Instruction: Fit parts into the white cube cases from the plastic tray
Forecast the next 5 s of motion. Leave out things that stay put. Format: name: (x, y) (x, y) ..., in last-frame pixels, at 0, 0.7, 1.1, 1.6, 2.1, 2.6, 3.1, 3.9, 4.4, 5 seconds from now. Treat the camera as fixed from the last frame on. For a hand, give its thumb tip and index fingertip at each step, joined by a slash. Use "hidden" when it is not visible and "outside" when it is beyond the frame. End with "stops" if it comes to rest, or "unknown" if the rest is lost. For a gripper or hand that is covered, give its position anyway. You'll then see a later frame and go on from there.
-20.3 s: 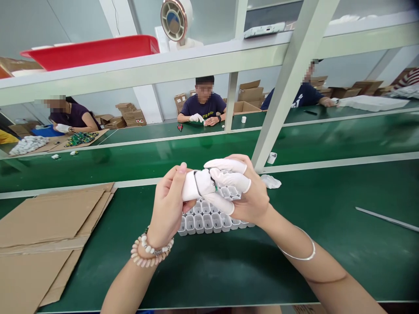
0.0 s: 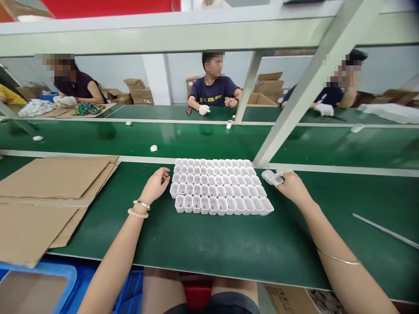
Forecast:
white cube case: (174, 189) (166, 192) (146, 172) (155, 176) (162, 194) (165, 194) (165, 194) (163, 192) (180, 185) (174, 163)
white cap part with circuit board: (154, 148) (154, 148) (164, 149) (177, 164) (172, 196) (173, 193) (171, 193) (173, 190) (167, 181) hidden
left hand: (170, 177)/(170, 172) (168, 194)/(166, 194) (155, 173)/(152, 167) (171, 178)/(164, 169) (176, 189)/(172, 182) (176, 188)/(177, 180) (178, 189)/(179, 181) (177, 189)/(178, 181) (175, 179)/(167, 173) (161, 163)/(154, 159)
right hand: (278, 182)/(276, 179) (211, 156)/(208, 153) (171, 153)/(169, 147) (187, 170)/(186, 155) (187, 201)/(179, 180) (188, 198)/(180, 179) (188, 198)/(180, 180) (181, 208)/(172, 187) (193, 197)/(185, 180) (277, 179)/(275, 175)

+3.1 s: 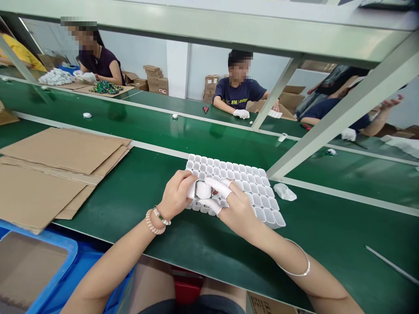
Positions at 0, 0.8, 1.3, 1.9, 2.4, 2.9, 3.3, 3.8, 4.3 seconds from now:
white cube case: (192, 189) (191, 187) (231, 185) (202, 159) (230, 151) (257, 158) stops
white cap part with circuit board: (203, 190) (197, 187) (184, 175) hidden hidden hidden hidden hidden hidden
left hand: (193, 186)/(199, 178) (192, 185)/(196, 178) (189, 174)/(183, 167) (173, 155)/(167, 150) (191, 146)/(186, 138) (173, 157)/(168, 151) (172, 162)/(170, 162) stops
right hand: (206, 197)/(203, 177) (196, 206)/(192, 183) (207, 197)/(201, 178) (290, 194)/(288, 190) (291, 194)/(284, 189) (285, 193)/(285, 191) (288, 195)/(286, 193) (285, 193)/(286, 194) (283, 191)/(286, 193)

